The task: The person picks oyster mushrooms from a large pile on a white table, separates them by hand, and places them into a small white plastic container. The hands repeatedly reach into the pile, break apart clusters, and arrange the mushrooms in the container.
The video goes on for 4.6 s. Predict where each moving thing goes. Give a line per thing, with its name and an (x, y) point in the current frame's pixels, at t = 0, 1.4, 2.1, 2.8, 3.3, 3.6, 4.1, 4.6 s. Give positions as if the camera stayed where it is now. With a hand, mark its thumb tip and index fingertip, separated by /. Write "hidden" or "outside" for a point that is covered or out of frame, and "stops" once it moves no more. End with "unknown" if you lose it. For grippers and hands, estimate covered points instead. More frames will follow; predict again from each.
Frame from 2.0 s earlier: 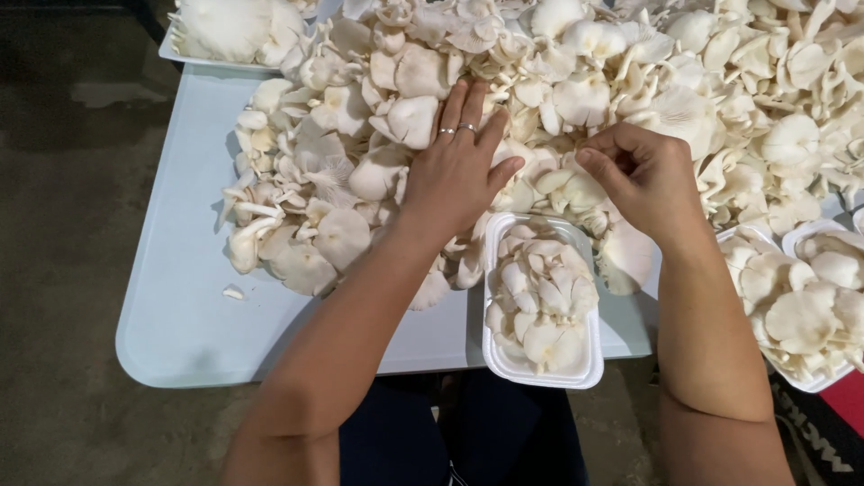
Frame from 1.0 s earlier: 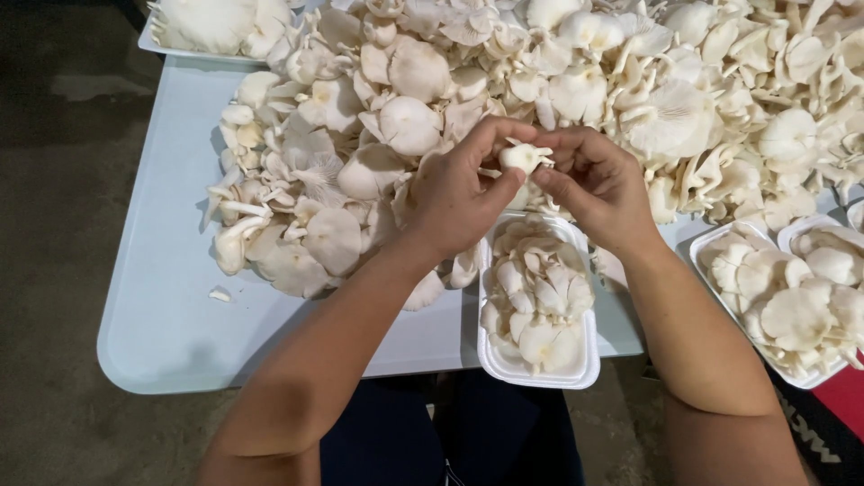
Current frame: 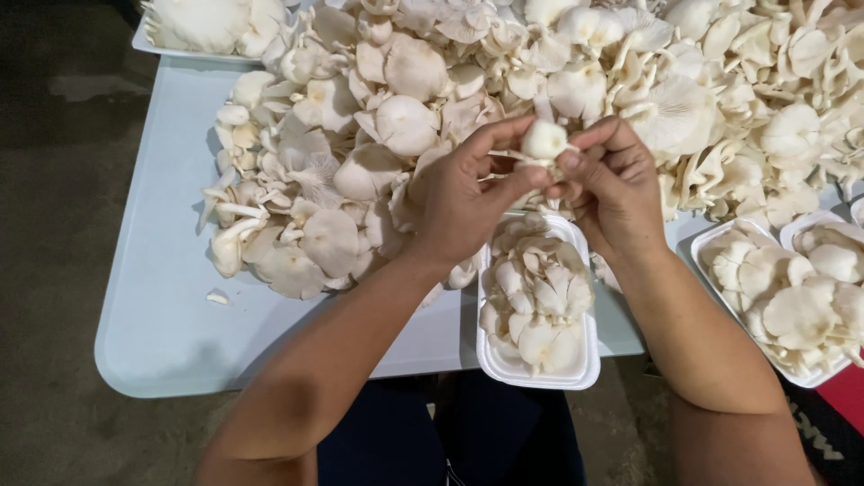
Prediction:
small white mushroom with thin stem: (544, 140) hidden hidden hidden hidden hidden (536, 293) (536, 293)
left hand: (545, 174)/(531, 119) (590, 314)/(584, 303) (594, 321)/(610, 297) (595, 317)/(595, 291) (574, 305)/(601, 285) (586, 311)/(616, 278) (571, 223)/(594, 199) (496, 171)/(539, 148)
right hand: (569, 154)/(576, 146) (605, 121)/(599, 111) (569, 148)/(569, 138) (563, 159)/(558, 143) (599, 130)/(596, 126) (644, 101)/(646, 106) (639, 142)/(624, 142) (720, 94)/(712, 87)

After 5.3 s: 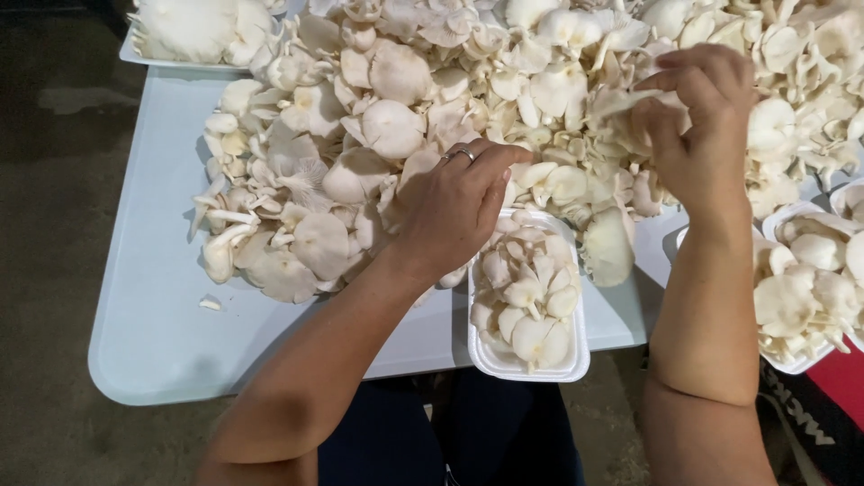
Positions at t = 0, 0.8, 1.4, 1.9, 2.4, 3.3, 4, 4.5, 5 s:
round flat oyster mushroom: (635, 105) (534, 146) (535, 130) (533, 135) (543, 122) (540, 149) (537, 147) (538, 147) (548, 154)
left hand: (498, 176)/(528, 157) (518, 169)/(498, 133) (526, 168)/(519, 153) (520, 160)/(516, 156) (519, 154)/(493, 165) (487, 143)/(475, 166) (561, 229)/(535, 241) (529, 198)/(530, 191) (523, 186)/(529, 139)
right hand: (658, 99)/(646, 89) (561, 144)/(557, 133) (563, 149)/(569, 145) (553, 154)/(550, 145) (566, 145)/(563, 138) (545, 142)/(550, 121) (555, 146)/(555, 130) (539, 162)/(555, 112) (539, 169)/(551, 140)

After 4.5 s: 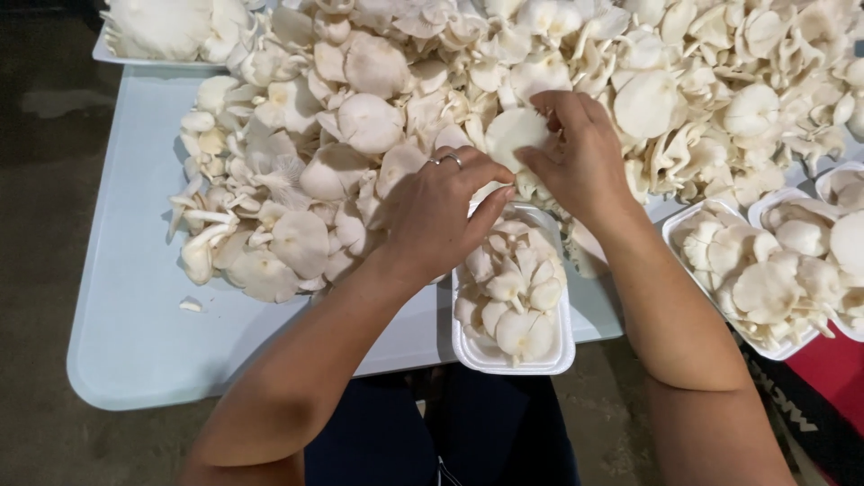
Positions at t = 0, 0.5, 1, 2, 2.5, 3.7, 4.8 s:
round flat oyster mushroom: (517, 138) (518, 145) (498, 163) (500, 183) (509, 243) hidden (499, 227)
left hand: (508, 190)/(510, 182) (501, 177)/(506, 130) (490, 165)/(506, 137) (492, 187)/(511, 164) (508, 229)/(524, 222) (552, 307)/(545, 246) (448, 177)/(446, 165)
right hand: (521, 154)/(535, 103) (520, 160)/(530, 131) (510, 169)/(517, 125) (556, 115)/(560, 101) (543, 126)/(545, 112) (542, 127)/(540, 118) (535, 145)/(534, 128)

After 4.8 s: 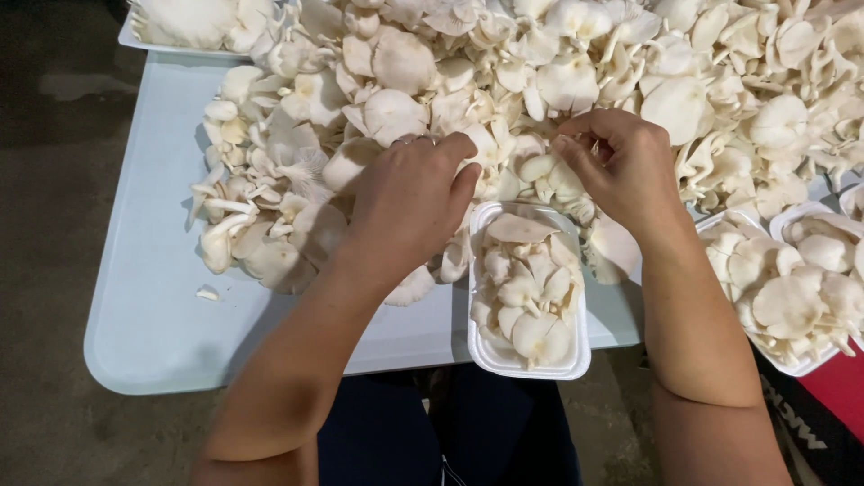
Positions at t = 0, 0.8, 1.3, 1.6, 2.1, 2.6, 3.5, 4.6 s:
left hand: (471, 176)/(469, 164) (461, 158)/(444, 182) (456, 105)/(437, 144) (500, 191)/(488, 172) (392, 57)/(404, 62) (311, 57)/(319, 46) (324, 57)/(335, 45) (288, 93)/(295, 161)
right hand: (560, 147)/(560, 130) (559, 143)/(559, 137) (558, 137)/(559, 137) (556, 141)/(554, 136) (560, 137)/(561, 138) (560, 138)/(561, 137) (559, 138)/(559, 138) (575, 131)/(573, 132)

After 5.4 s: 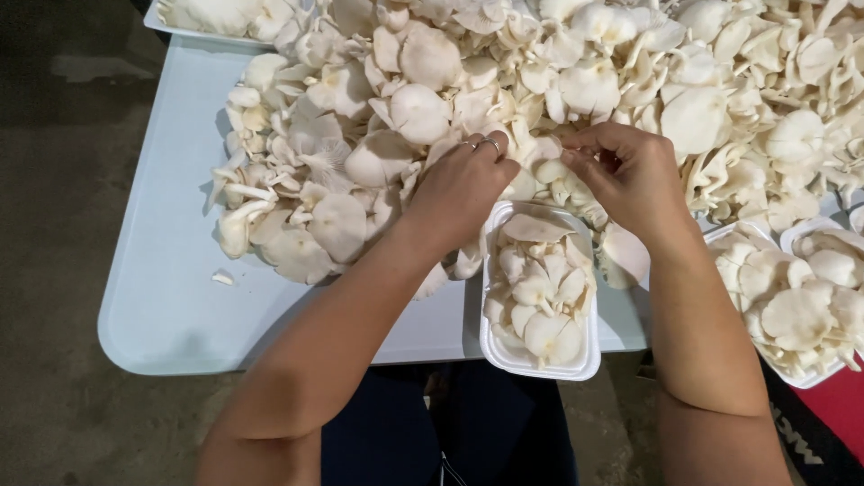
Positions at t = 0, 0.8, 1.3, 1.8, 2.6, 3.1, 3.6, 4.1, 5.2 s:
small oval white mushroom: hidden hidden (505, 130) (523, 124) (526, 131) (526, 132) (526, 134) (523, 131) (528, 145)
left hand: (503, 177)/(500, 181) (508, 194)/(489, 173) (506, 165)/(493, 155) (517, 165)/(507, 159) (514, 180)/(505, 167) (511, 182)/(508, 172) (511, 185)/(508, 174) (507, 178)/(506, 169) (515, 171)/(503, 174)
right hand: (568, 160)/(565, 147) (573, 153)/(572, 144) (564, 155)/(566, 144) (527, 170)/(526, 143) (520, 171)/(529, 169) (525, 174)/(542, 178) (526, 177)/(543, 181) (535, 171)/(535, 158) (589, 153)/(576, 143)

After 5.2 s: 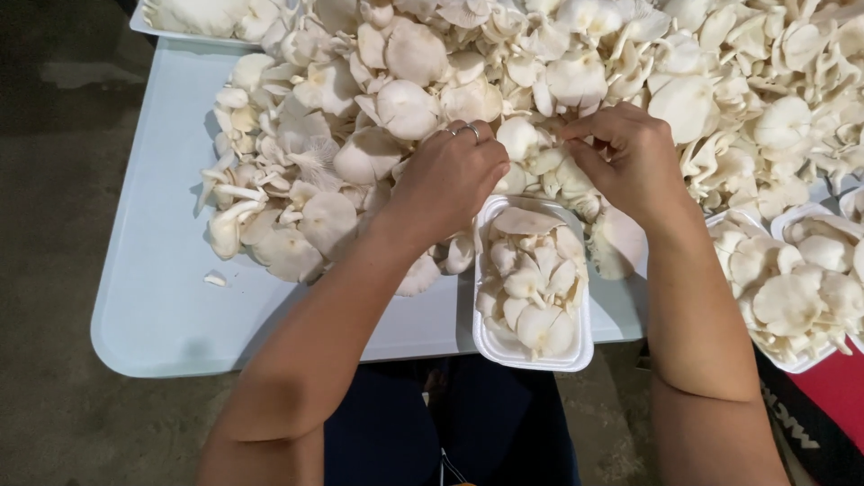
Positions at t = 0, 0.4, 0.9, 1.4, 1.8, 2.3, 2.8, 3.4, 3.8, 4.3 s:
large oyster mushroom with frilled edge: (617, 244) (617, 244) (617, 244) (617, 244) (617, 244) (617, 244) (627, 253) (597, 128) (521, 135) (523, 138)
left hand: (505, 164)/(493, 168) (467, 151)/(480, 159) (488, 159)/(488, 163) (496, 161)/(494, 157) (496, 161)/(491, 164) (494, 161)/(490, 161) (492, 158)/(488, 160) (533, 172)/(530, 119) (522, 158)/(514, 118) (511, 149)/(479, 167)
right hand: (578, 145)/(565, 135) (596, 132)/(584, 121) (695, 100)/(682, 87) (713, 92)/(733, 86) (757, 94)/(726, 56) (623, 220)/(600, 211) (626, 227)/(634, 232) (635, 101)/(658, 97) (553, 146)/(583, 126) (595, 116)/(588, 109)

